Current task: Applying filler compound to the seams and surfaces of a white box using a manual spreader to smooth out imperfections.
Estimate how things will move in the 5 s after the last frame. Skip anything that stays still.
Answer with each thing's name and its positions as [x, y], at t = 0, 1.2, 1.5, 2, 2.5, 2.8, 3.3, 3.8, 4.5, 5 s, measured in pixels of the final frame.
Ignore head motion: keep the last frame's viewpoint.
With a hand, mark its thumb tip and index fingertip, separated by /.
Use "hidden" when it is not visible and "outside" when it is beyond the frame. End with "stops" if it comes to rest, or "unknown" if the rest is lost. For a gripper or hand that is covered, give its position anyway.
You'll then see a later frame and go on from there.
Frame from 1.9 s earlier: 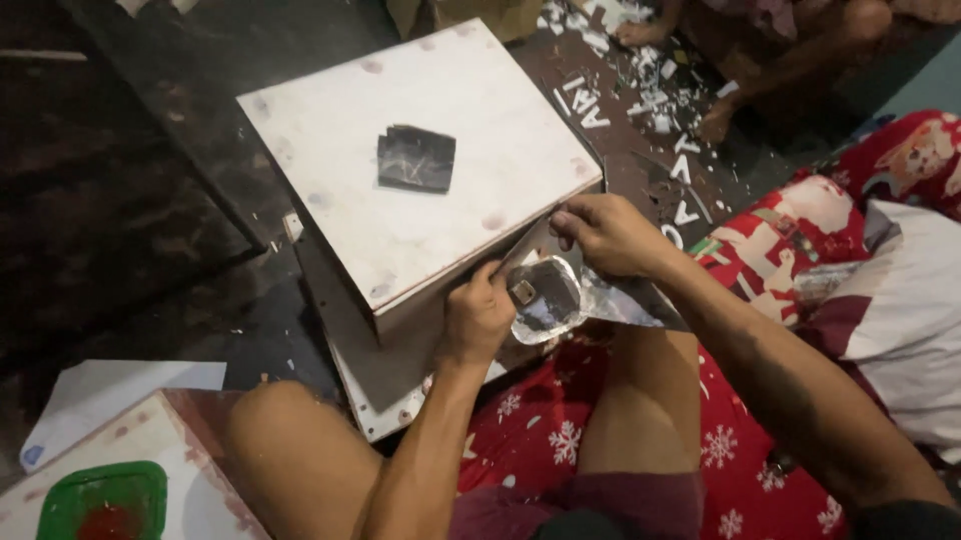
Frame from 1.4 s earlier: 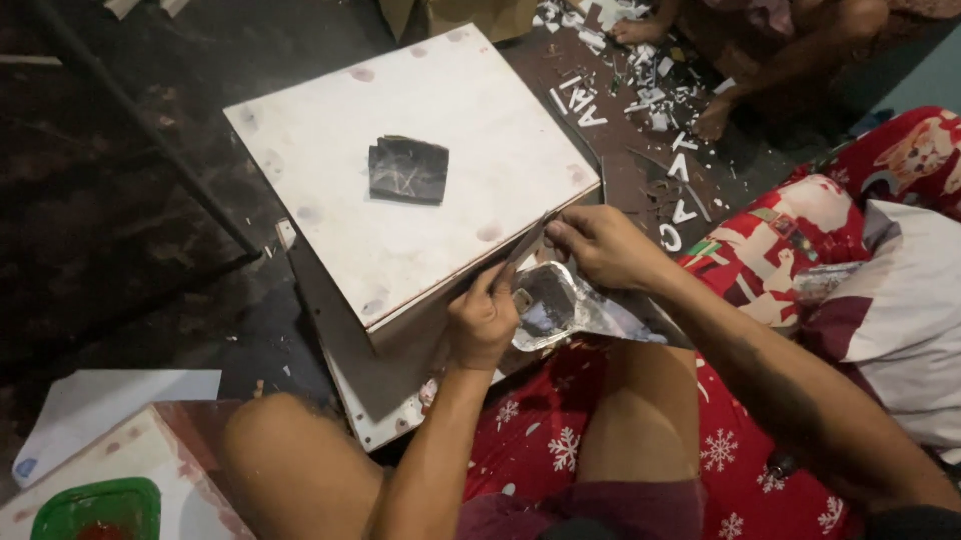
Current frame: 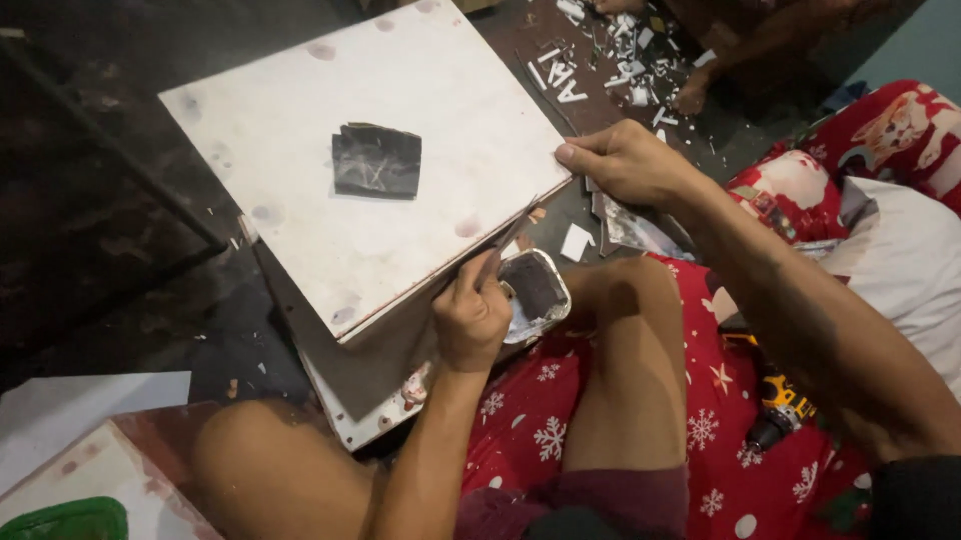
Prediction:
gray metal spreader: [505, 245] [400, 301] [441, 319] [453, 303] [468, 280] [468, 277] [466, 269] [468, 270] [474, 275] [494, 290]
filler-smeared metal spreader: [637, 229] [526, 441] [496, 464] [550, 449] [549, 375] [536, 362] [570, 339] [562, 355] [564, 359] [567, 349]
left hand: [491, 267]/[498, 264] [404, 318]/[407, 303] [446, 333]/[442, 316] [457, 322]/[455, 299] [462, 313]/[464, 277] [466, 309]/[466, 270] [465, 303]/[468, 269] [466, 302]/[467, 270] [471, 305]/[472, 267] [490, 345]/[481, 280]
right hand: [561, 156]/[558, 153] [455, 350]/[457, 371] [425, 397]/[432, 398] [494, 333]/[506, 309] [510, 260]/[521, 254] [514, 253]/[523, 249] [524, 246]/[519, 259] [523, 258]/[524, 278] [527, 256]/[527, 273] [522, 249]/[520, 263]

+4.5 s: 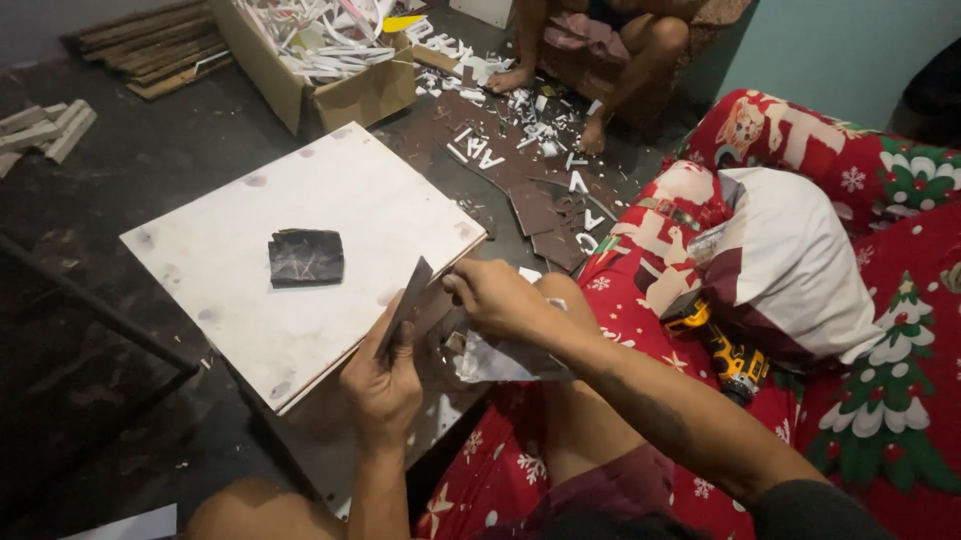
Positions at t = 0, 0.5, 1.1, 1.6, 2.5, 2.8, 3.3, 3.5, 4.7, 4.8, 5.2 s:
gray metal spreader: [405, 306] [426, 314] [409, 303] [412, 300] [411, 304] [406, 302] [421, 313] [422, 305] [425, 308] stops
filler-smeared metal spreader: [508, 359] [511, 351] [499, 346] [503, 351] [519, 368] [515, 379] [522, 360] [519, 367] [522, 361] stops
left hand: [410, 331]/[402, 299] [437, 361]/[413, 308] [414, 328]/[392, 296] [413, 324]/[385, 294] [410, 324]/[409, 322] [407, 320]/[408, 322] [416, 324]/[416, 323] [414, 326]/[413, 322] [421, 320]/[419, 306] stops
right hand: [453, 282]/[459, 296] [449, 278]/[454, 291] [457, 282]/[455, 294] [450, 280]/[476, 299] [448, 276]/[442, 290] [452, 274]/[440, 284] [444, 278]/[444, 287] [445, 283]/[442, 293] [440, 290]/[448, 304] stops

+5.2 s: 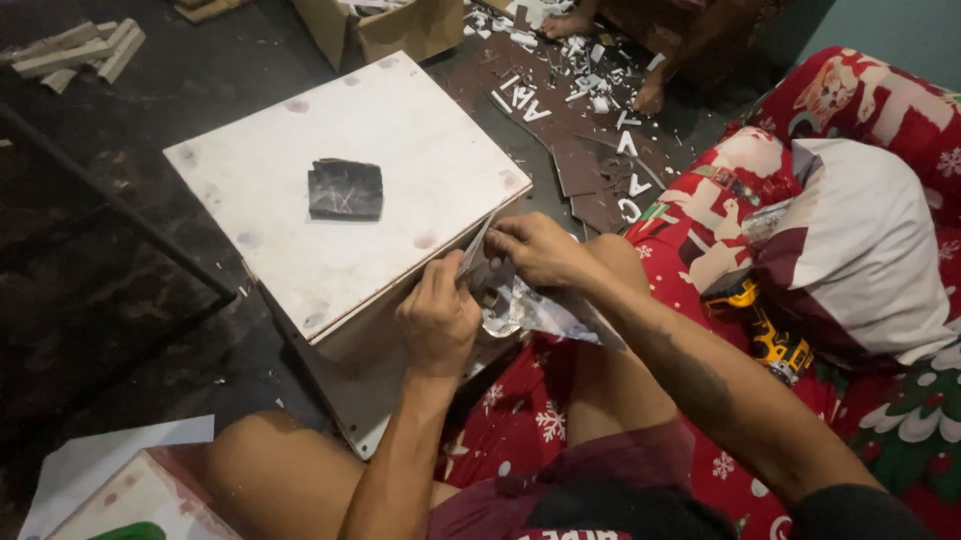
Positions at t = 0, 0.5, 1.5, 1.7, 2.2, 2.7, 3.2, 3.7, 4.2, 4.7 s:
filler-smeared metal spreader: [559, 314] [567, 310] [574, 290] [567, 295] [565, 297] [577, 291] [568, 304] [571, 300] [573, 288] [568, 301]

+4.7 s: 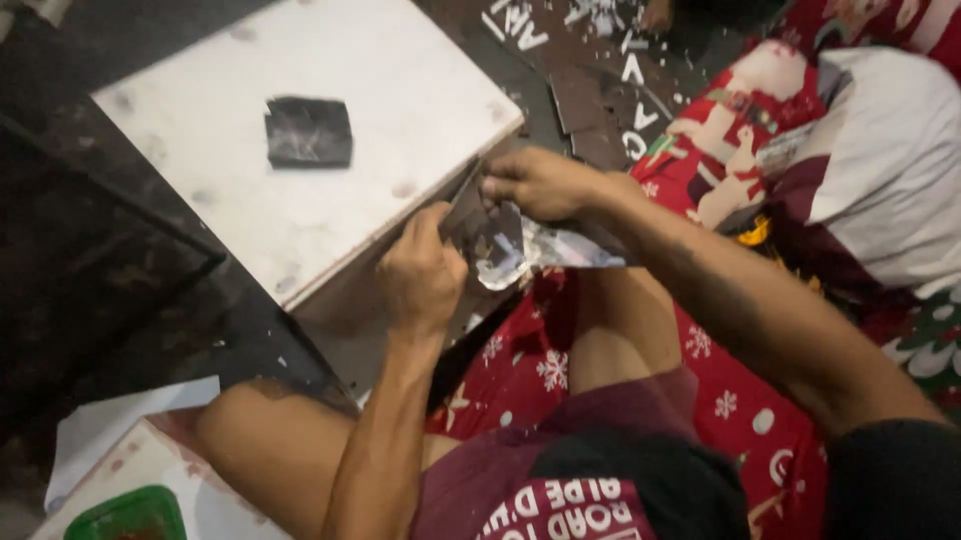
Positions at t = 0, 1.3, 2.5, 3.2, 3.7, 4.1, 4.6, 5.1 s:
gray metal spreader: [464, 206] [462, 196] [456, 196] [454, 198] [455, 188] [457, 193] [463, 193] [435, 211]
filler-smeared metal spreader: [571, 247] [569, 239] [598, 243] [564, 231] [570, 227] [567, 229] [575, 259] [560, 274]
left hand: [444, 234]/[451, 203] [438, 222]/[449, 200] [428, 236]/[438, 212] [440, 212]/[448, 200] [433, 217]/[444, 206] [440, 215]/[450, 197] [448, 216]/[454, 199] [422, 229]/[426, 228]
right hand: [481, 189]/[491, 207] [479, 189]/[489, 210] [482, 166]/[493, 189] [485, 169]/[491, 182] [494, 160]/[501, 172] [485, 160]/[498, 173] [484, 176]/[498, 193] [487, 181]/[483, 188]

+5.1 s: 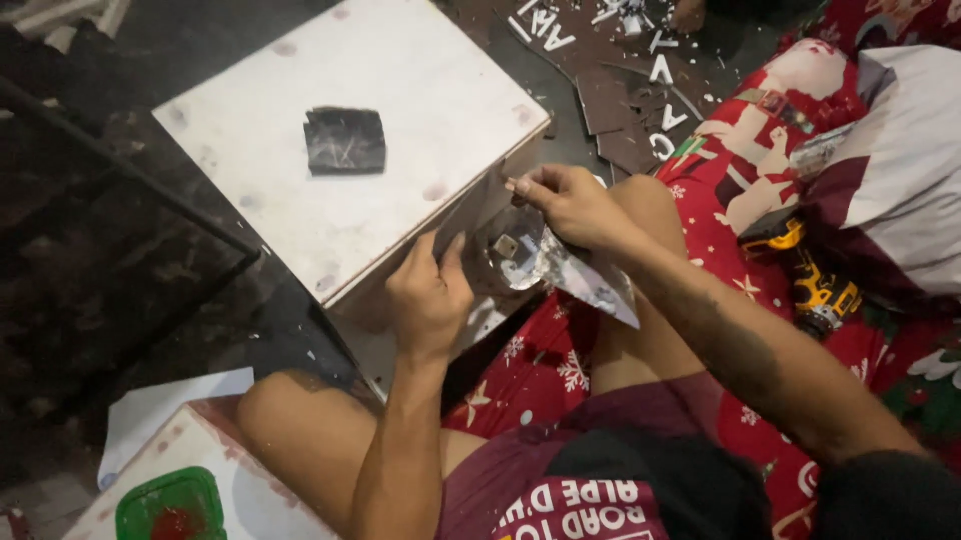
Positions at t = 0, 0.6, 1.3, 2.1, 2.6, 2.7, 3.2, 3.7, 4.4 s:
gray metal spreader: [468, 219] [501, 199] [470, 220] [486, 224] [491, 223] [491, 223] [490, 225] [497, 222] [503, 226]
filler-smeared metal spreader: [587, 279] [564, 279] [610, 238] [605, 268] [579, 271] [579, 271] [599, 269] [592, 267] [608, 259]
left hand: [457, 236]/[460, 235] [479, 216]/[481, 193] [469, 238]/[466, 231] [490, 238]/[492, 236] [490, 237]/[494, 232] [493, 236]/[496, 231] [491, 240]/[495, 231] [495, 235]/[502, 232] [507, 233]/[507, 227]
right hand: [518, 190]/[514, 196] [515, 189]/[511, 201] [505, 189]/[521, 203] [514, 192]/[528, 186] [512, 186]/[525, 180] [518, 186]/[522, 174] [530, 184]/[532, 179] [534, 183]/[533, 183] [547, 185]/[536, 180]

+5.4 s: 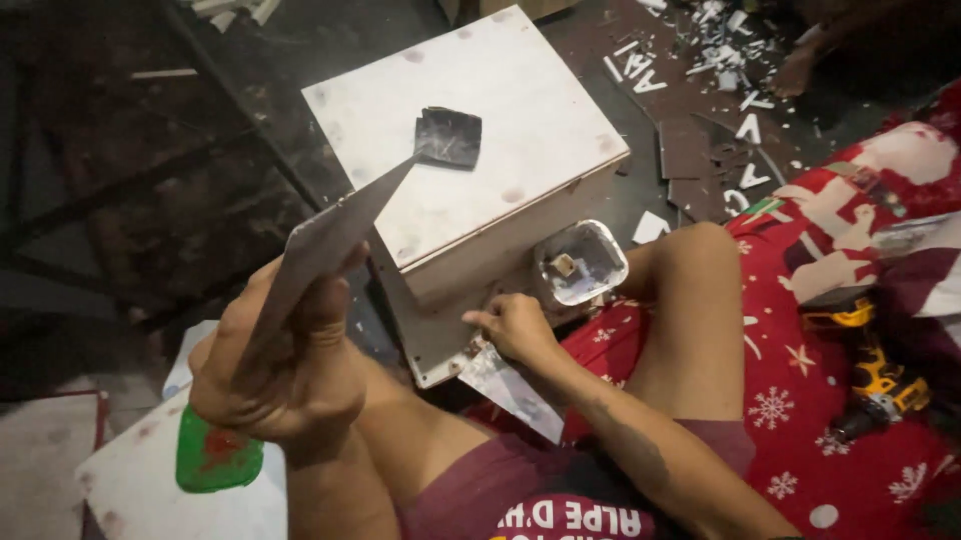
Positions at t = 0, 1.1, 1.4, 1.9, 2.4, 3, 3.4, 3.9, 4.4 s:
gray metal spreader: [323, 255] [416, 446] [461, 450] [425, 387] [448, 423] [442, 422] [414, 411] [400, 386] [539, 331]
filler-smeared metal spreader: [514, 391] [533, 366] [542, 355] [510, 331] [510, 363] [517, 380] [536, 382] [599, 421] [611, 398]
left hand: [340, 301]/[305, 262] [414, 478]/[372, 427] [448, 479]/[419, 422] [414, 432]/[388, 394] [436, 442]/[413, 389] [431, 442]/[405, 394] [403, 437]/[369, 390] [403, 412]/[374, 369] [536, 350]/[520, 304]
right hand: [473, 321]/[494, 328] [611, 295]/[563, 315] [642, 297]/[589, 303] [578, 325]/[557, 307] [553, 357]/[553, 338] [533, 382]/[520, 355] [560, 379]/[552, 342] [585, 316]/[568, 344] [591, 295]/[586, 267]

